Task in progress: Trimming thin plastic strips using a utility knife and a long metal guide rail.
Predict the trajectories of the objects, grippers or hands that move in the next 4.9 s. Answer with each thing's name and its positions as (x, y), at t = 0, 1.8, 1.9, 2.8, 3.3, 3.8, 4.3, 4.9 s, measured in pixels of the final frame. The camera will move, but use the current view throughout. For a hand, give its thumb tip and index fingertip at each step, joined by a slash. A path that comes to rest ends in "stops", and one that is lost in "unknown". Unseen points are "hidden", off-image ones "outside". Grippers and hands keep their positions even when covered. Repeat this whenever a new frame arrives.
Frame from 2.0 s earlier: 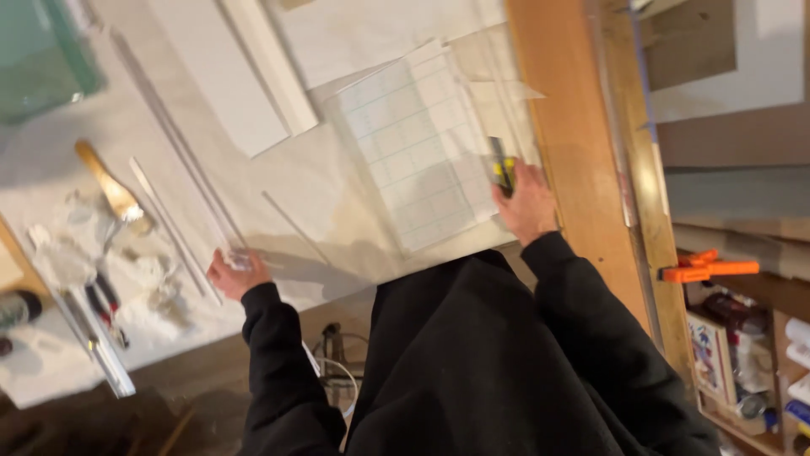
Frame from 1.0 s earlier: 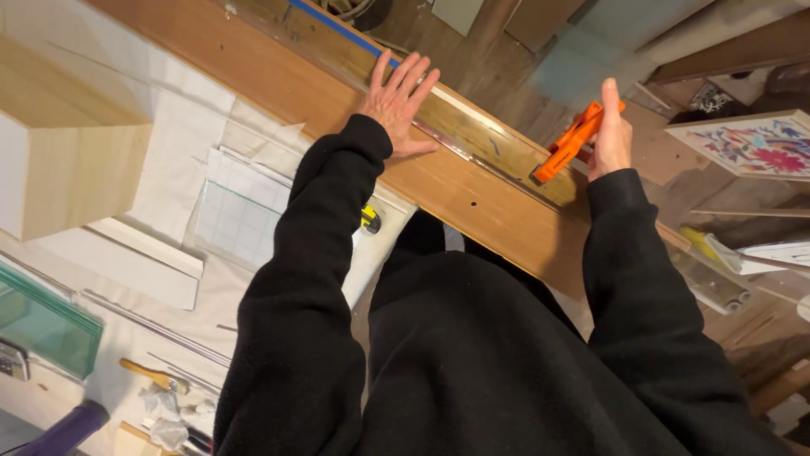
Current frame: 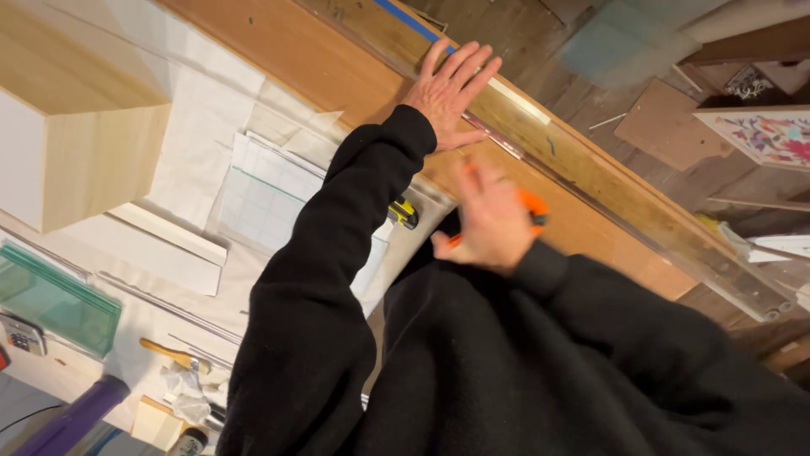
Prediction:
orange spring clamp: (529, 213) hidden hidden (496, 176) stops
orange spring clamp: hidden hidden outside (175, 15) stops
long metal guide rail with blue tape: (513, 127) (513, 127) (513, 127) (413, 53) (453, 79) (448, 66) (447, 60) (437, 58)
left hand: (486, 136)/(491, 58) (408, 99)/(395, 16) (396, 99)/(383, 15) (400, 32)/outside (349, 50)/outside outside (323, 4)/outside (317, 14)/outside

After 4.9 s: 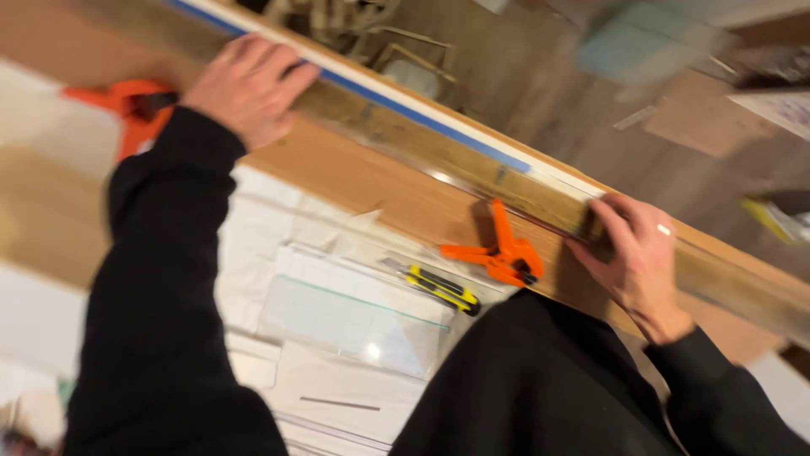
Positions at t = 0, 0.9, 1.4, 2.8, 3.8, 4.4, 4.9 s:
long metal guide rail with blue tape: (424, 142) (429, 160) (397, 151) (438, 164) (419, 131) stops
thin white plastic strip: (285, 206) (285, 206) (285, 206) (285, 206) (305, 208) (318, 204) (408, 88)
left hand: (287, 113)/(307, 65) (267, 107)/(288, 43) (288, 141)/(290, 66) (308, 131)/(280, 71) (330, 249)/(330, 263) (307, 258)/(319, 259) (318, 97)/(297, 76)
right hand: (573, 246)/(593, 205) (573, 268)/(603, 218) (565, 260)/(606, 196) (592, 213)/(588, 198) (554, 200)/(555, 188) (451, 326)/(428, 298) (559, 224)/(551, 213)

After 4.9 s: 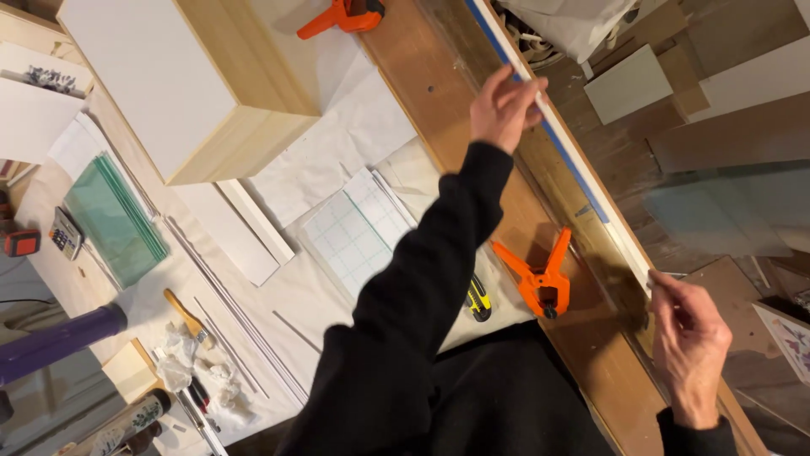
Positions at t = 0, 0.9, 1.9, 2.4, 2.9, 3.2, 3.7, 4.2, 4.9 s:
long metal guide rail with blue tape: (557, 171) (557, 171) (532, 159) (531, 160) (533, 158) (534, 162) (536, 163) (561, 184) (552, 189)
thin white plastic strip: (557, 133) (589, 113) (600, 121) (593, 120) (585, 122) (579, 125) (574, 128) (569, 139) (569, 139)
left hand: (531, 81)/(512, 63) (502, 53)/(529, 29) (499, 75)/(545, 42) (496, 70)/(556, 37) (496, 56)/(555, 34) (495, 54)/(551, 35) (497, 57)/(547, 33) (491, 81)/(547, 49) (482, 80)/(539, 55)
right hand: (653, 291)/(649, 280) (665, 262)/(671, 253) (633, 283)/(670, 255) (623, 292)/(677, 258) (623, 294)/(675, 260) (626, 295)/(676, 260) (628, 292)/(675, 259) (629, 295)/(675, 263) (617, 309)/(663, 274)

